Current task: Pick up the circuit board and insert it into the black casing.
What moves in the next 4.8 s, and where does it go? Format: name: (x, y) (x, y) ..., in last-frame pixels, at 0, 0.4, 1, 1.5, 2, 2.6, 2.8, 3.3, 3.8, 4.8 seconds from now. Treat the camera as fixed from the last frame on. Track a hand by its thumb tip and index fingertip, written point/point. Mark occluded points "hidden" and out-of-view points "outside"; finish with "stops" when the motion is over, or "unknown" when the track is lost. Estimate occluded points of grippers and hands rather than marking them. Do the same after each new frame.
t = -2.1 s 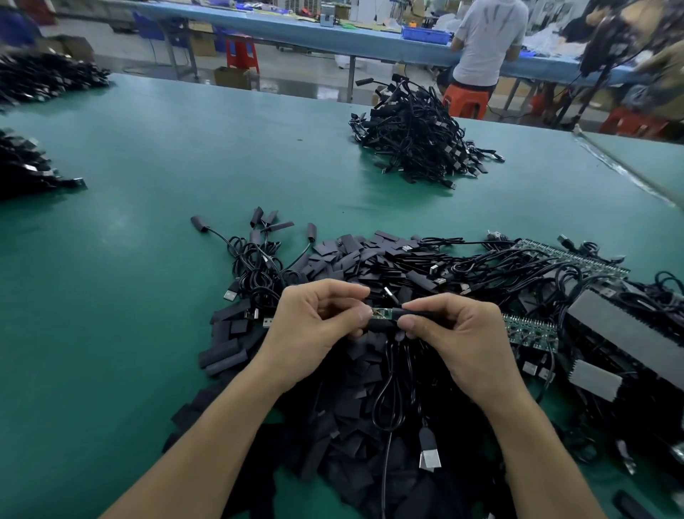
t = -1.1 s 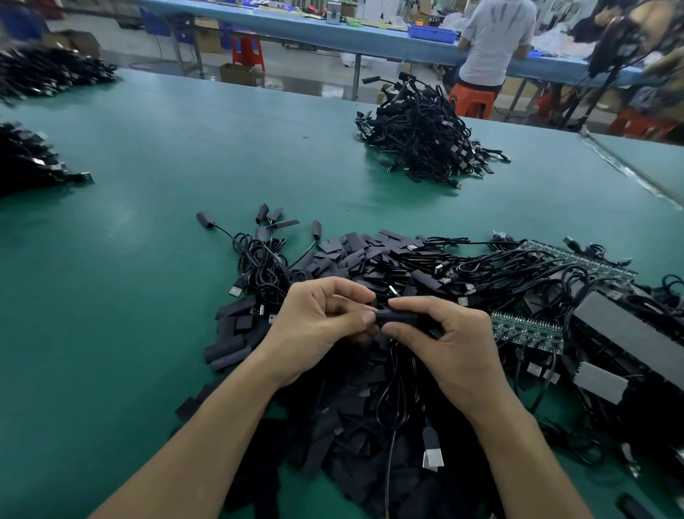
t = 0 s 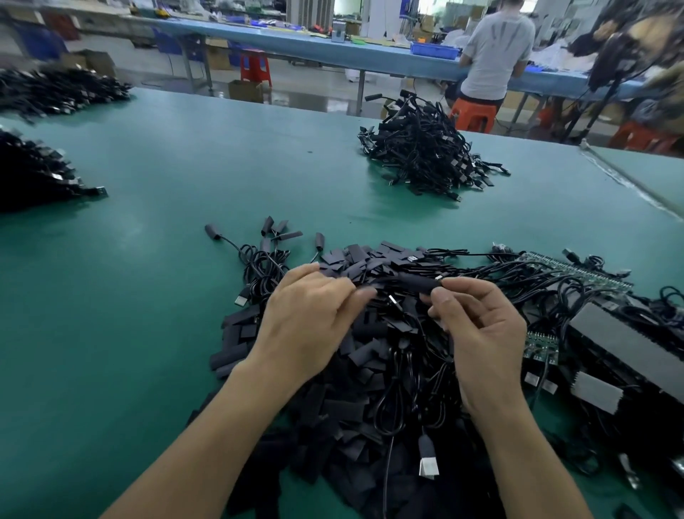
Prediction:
black sleeve casing: (417, 284) (290, 209) hidden hidden hidden hidden hidden hidden hidden hidden
green circuit board strip with cables: (540, 347) (540, 347) hidden hidden (468, 316) (443, 317) (443, 318) (442, 321) (456, 312) (451, 315)
left hand: (370, 286)/(345, 313) (257, 221)/(267, 240) (332, 270)/(308, 255) (387, 276)/(382, 280) (439, 321)/(440, 311) (431, 316)/(424, 316) (435, 314)/(432, 316) (435, 309)/(435, 311) (430, 295)/(431, 301) (432, 297)/(431, 298)
right hand: (436, 293)/(442, 284) (449, 315)/(438, 302) (484, 333)/(468, 302) (484, 343)/(455, 303) (436, 310)/(437, 294) (435, 312)/(435, 307) (436, 311)/(436, 306) (438, 308)/(431, 307) (435, 303)/(436, 295) (435, 293)/(429, 295)

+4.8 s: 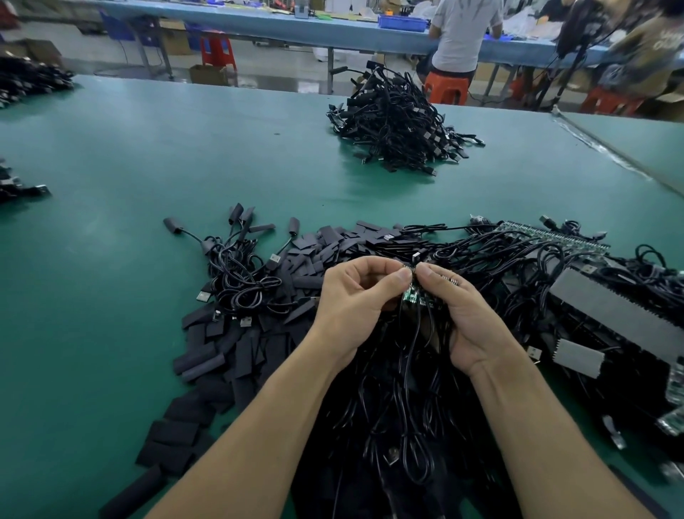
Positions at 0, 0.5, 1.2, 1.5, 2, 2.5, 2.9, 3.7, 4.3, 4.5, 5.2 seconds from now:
green circuit board strip with cables: (429, 292) (423, 285) (475, 307) (500, 317) stops
small green circuit board with USB cable: (409, 291) (411, 278) (329, 204) (331, 250) (358, 268) (371, 278) (375, 282) (368, 288) (366, 297) (366, 296) (370, 302)
black sleeve casing: hidden hidden hidden hidden (424, 280) (384, 297) (392, 305) (394, 294) (396, 304) stops
left hand: (410, 275)/(408, 276) (406, 268)/(410, 270) (315, 206)/(332, 197) (325, 262)/(329, 243) (341, 275)/(356, 254) (371, 289)/(370, 271) (366, 289)/(370, 277) (349, 282)/(367, 277) (349, 288)/(369, 285) (348, 289)/(367, 287) (358, 297)/(375, 295)
right hand: (412, 271)/(406, 274) (411, 259)/(392, 263) (455, 287)/(456, 262) (422, 302)/(425, 277) (439, 277)/(434, 268) (388, 299)/(386, 284) (370, 313)/(373, 287) (385, 299)/(390, 287) (381, 312)/(385, 290) (383, 313)/(384, 293) (373, 313)/(375, 290)

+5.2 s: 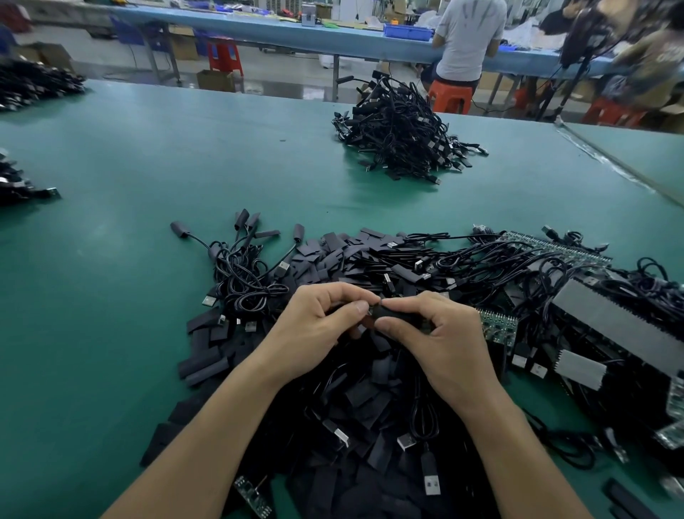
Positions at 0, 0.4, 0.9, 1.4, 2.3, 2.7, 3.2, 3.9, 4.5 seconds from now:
green circuit board strip with cables: (499, 327) (499, 327) (499, 327) (499, 327) hidden hidden (465, 291) (451, 293) (434, 304)
black sleeve casing: (398, 316) (396, 310) (389, 311) (382, 300) (322, 236) (229, 190) hidden hidden hidden
left hand: (361, 304)/(378, 303) (355, 305)/(363, 302) (363, 313)/(357, 303) (360, 306)/(355, 298) (302, 249)/(292, 245) (215, 209)/(211, 192) (341, 248)/(346, 240) (433, 295)/(424, 297) (419, 289)/(420, 295)
right hand: (376, 320)/(378, 298) (379, 318)/(382, 297) (377, 317)/(380, 300) (388, 304)/(400, 279) (434, 302)/(430, 284) (464, 314)/(451, 300) (439, 290)/(447, 261) (434, 289)/(427, 267) (423, 289)/(412, 282)

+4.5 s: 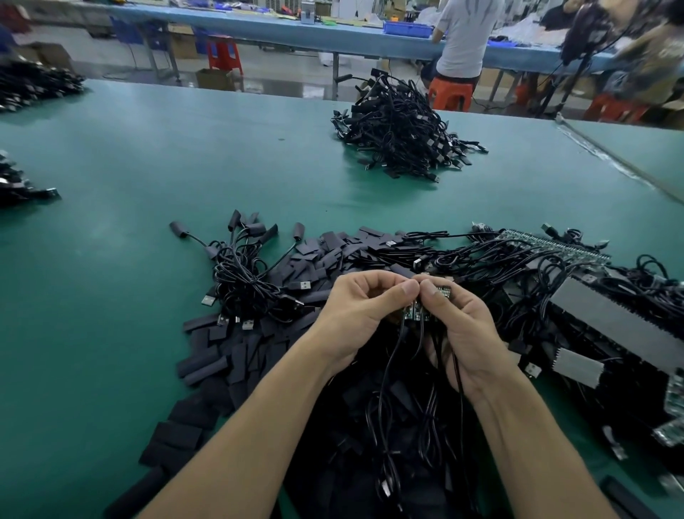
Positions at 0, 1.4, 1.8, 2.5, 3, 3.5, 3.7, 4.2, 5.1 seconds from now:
green circuit board strip with cables: (432, 303) hidden hidden hidden (488, 332) stops
small green circuit board with USB cable: (411, 309) (370, 267) (371, 288) (374, 293) (378, 296) (373, 304) (375, 304) (361, 288) (367, 287)
black sleeve casing: hidden hidden hidden hidden (395, 305) (398, 312) (400, 315) (412, 299) hidden
left hand: (417, 287)/(418, 293) (355, 272)/(363, 268) (358, 290)/(365, 289) (359, 294)/(367, 290) (374, 305)/(378, 295) (377, 311)/(379, 298) (377, 313)/(378, 298) (365, 307)/(364, 288) (376, 309)/(368, 284)
right hand: (421, 288)/(410, 281) (431, 307)/(428, 291) (434, 301)/(424, 294) (444, 286)/(437, 268) (389, 315)/(393, 293) (379, 321)/(380, 293) (380, 323)/(380, 299) (415, 309)/(424, 287) (406, 299)/(394, 265)

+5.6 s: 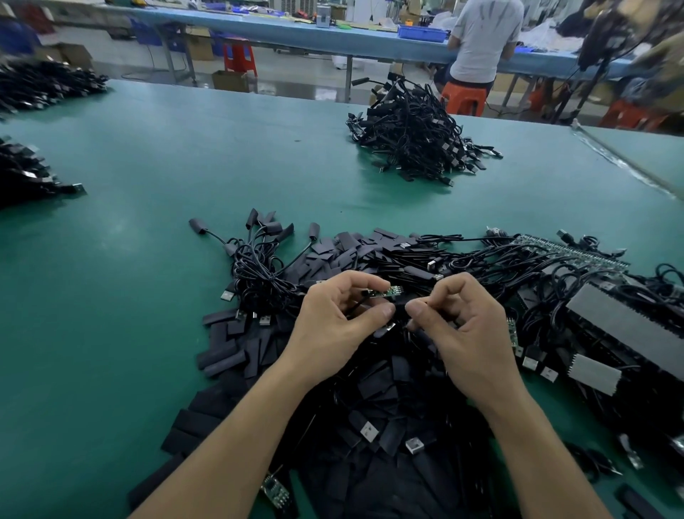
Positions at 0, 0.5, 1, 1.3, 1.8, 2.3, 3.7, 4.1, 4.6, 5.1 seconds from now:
black sleeve casing: (419, 310) (409, 314) (410, 316) (411, 318) (411, 319) (411, 318) (405, 311) (409, 316) (415, 302) (421, 304)
left hand: (390, 310)/(388, 288) (384, 301)/(386, 287) (388, 307)/(388, 293) (390, 309)/(389, 294) (388, 309)/(389, 296) (389, 308)/(390, 294) (384, 301)/(384, 286) (389, 308)/(387, 293) (373, 293)/(381, 284) (375, 298)/(387, 291)
right hand: (409, 305)/(432, 305) (388, 325)/(390, 296) (388, 326)/(391, 300) (387, 326)/(389, 303) (388, 325)/(388, 302) (388, 322)/(389, 302) (387, 322)/(389, 295) (385, 324)/(386, 300) (404, 310)/(409, 289) (405, 310)/(411, 292)

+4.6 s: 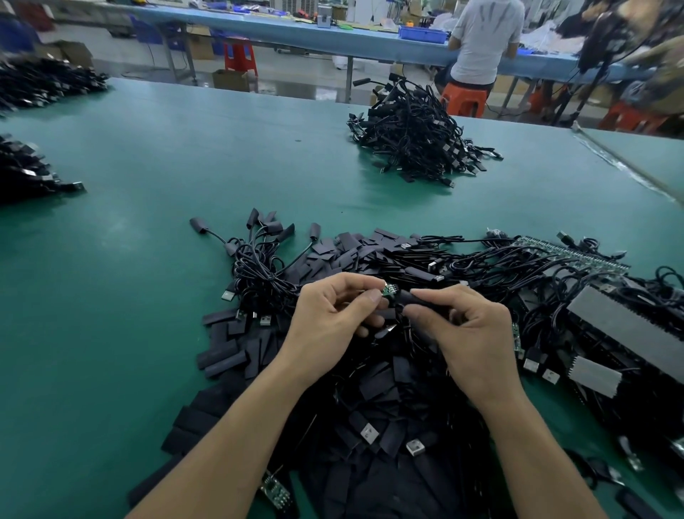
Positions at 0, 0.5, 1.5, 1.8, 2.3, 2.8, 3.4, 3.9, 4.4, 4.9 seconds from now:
green circuit board strip with cables: (516, 338) (516, 338) (516, 338) (516, 338) (516, 338) (516, 338) (516, 338) (495, 332) (481, 328) (481, 296)
small green circuit board with USB cable: (389, 291) (395, 297) (393, 307) (390, 308) (384, 308) (385, 307) hidden hidden hidden hidden
black sleeve casing: (417, 303) (422, 305) (416, 313) (415, 315) (407, 314) (406, 310) (399, 299) (395, 294) (276, 223) hidden
left hand: (374, 294)/(382, 285) (377, 299)/(388, 292) (379, 306)/(391, 300) (386, 308)/(397, 299) (379, 305)/(372, 296) (384, 318)/(388, 299) (379, 311)/(375, 298) (376, 304)/(369, 289) (272, 218)/(265, 214) (414, 275)/(413, 265)
right hand: (405, 311)/(411, 290) (407, 311)/(412, 293) (403, 323)/(405, 304) (396, 323)/(399, 298) (393, 326)/(399, 301) (396, 320)/(398, 300) (404, 306)/(412, 282) (415, 295)/(413, 283) (464, 333)/(466, 307) (444, 293)/(453, 273)

